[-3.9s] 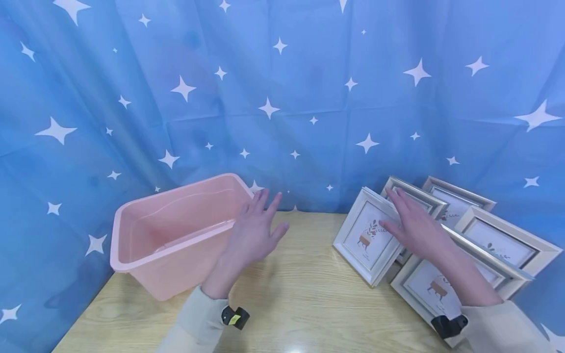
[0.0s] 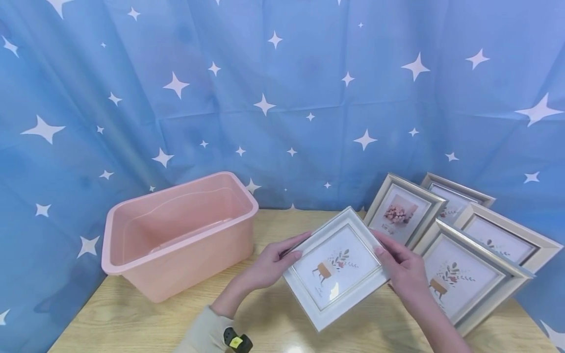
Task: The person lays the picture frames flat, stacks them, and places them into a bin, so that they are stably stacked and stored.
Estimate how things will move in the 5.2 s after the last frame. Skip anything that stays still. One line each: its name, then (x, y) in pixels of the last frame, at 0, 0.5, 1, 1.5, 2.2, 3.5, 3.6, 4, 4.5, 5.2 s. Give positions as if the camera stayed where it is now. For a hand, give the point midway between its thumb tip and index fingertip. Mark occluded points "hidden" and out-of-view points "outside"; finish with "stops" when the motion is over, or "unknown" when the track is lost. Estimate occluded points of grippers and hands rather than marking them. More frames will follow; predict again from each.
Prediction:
white picture frame with deer print: (335, 268) (330, 266) (322, 276) (321, 287) (318, 289) stops
left hand: (314, 243) (303, 243) (300, 245) (303, 254) stops
right hand: (381, 240) (381, 247) (372, 272) (372, 294) (367, 299) (364, 295) (363, 295) (374, 292) (418, 259) (501, 228)

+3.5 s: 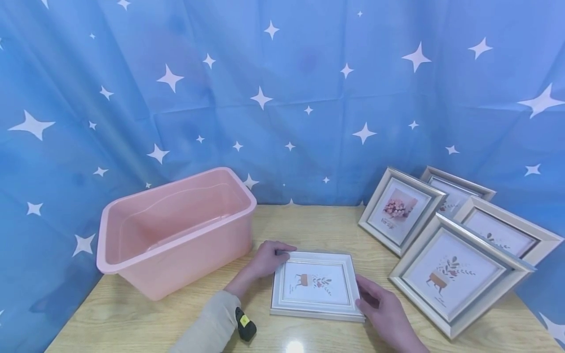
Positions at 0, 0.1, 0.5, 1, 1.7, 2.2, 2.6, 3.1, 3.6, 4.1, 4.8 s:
silver-green picture frame with deer print: (455, 272) (455, 272) (455, 272) (455, 272) (455, 272) (453, 271) (453, 271) (444, 268) (393, 272) (355, 284) (343, 284)
left hand: (299, 253) (299, 253) (299, 254) (299, 254) (300, 253) (299, 253) (298, 252) (299, 233) (327, 226) (342, 230) (345, 239)
right hand: (363, 290) (363, 290) (373, 287) (418, 254) (502, 222) (473, 236) (479, 236) (491, 230) (441, 239) (398, 246) (386, 248)

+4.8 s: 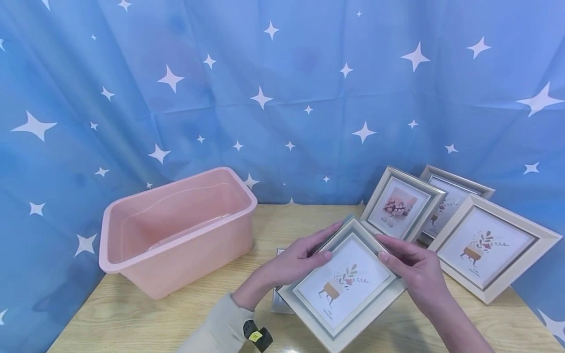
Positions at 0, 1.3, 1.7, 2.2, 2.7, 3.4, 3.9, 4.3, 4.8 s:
silver-green picture frame with deer print: (343, 282) (342, 273) (341, 268) (328, 271) (319, 275) stops
left hand: (345, 238) (327, 249) (313, 247) (305, 241) (300, 242) stops
right hand: (386, 246) (389, 244) (387, 244) (377, 261) (366, 274) (365, 272) (368, 265) (413, 197) (427, 167)

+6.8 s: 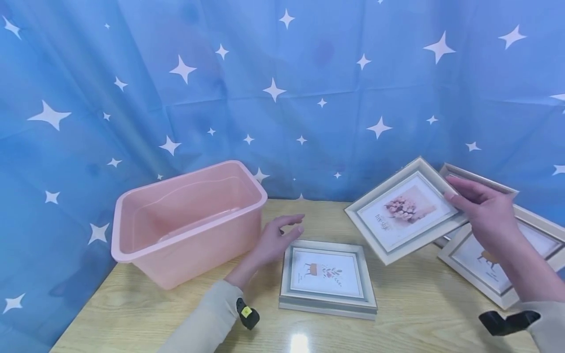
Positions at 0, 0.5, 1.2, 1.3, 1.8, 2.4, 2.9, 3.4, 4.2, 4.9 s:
silver-green picture frame with pink flower print: (407, 209) (382, 234) (354, 268) (352, 271) (353, 272) (359, 265) (362, 258) (349, 262) (329, 263) (328, 265)
left hand: (311, 222) (331, 214) (353, 222) (353, 224) (353, 233) (346, 234) (335, 237) (321, 235) (308, 231) (309, 234)
right hand: (451, 186) (430, 206) (396, 235) (393, 237) (394, 238) (403, 235) (410, 234) (397, 244) (381, 268) (378, 273)

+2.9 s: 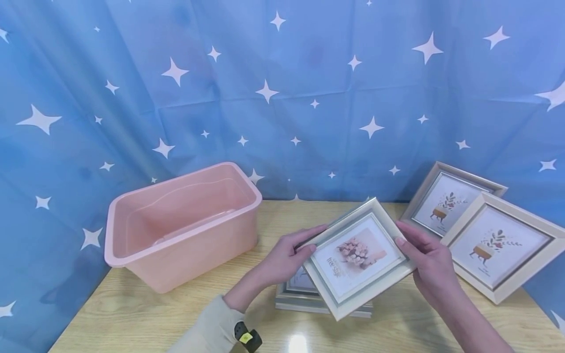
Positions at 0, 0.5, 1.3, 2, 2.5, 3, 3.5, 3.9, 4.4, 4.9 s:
silver-green picture frame with pink flower print: (356, 257) (343, 260) (324, 262) stops
left hand: (329, 237) (315, 234) (303, 230) stops
right hand: (403, 231) (390, 242) (375, 266) (372, 271) (372, 272) (373, 271) (386, 269) (412, 259) (463, 234) (521, 205)

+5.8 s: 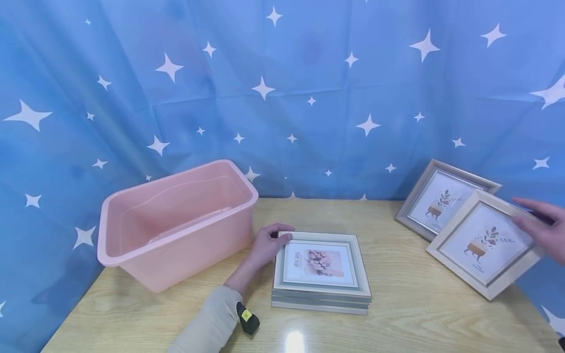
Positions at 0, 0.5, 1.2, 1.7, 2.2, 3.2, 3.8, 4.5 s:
cream picture frame with deer print: (491, 242) (488, 245) (487, 245) (496, 249) (484, 249) (430, 240) (396, 246) (367, 251)
left hand: (299, 232) (299, 232) (298, 232) (299, 232) (299, 231) (324, 219) (345, 215) (361, 210)
right hand: (521, 201) (519, 206) (522, 209) (535, 209) (532, 210) (480, 203) (441, 208) (407, 212)

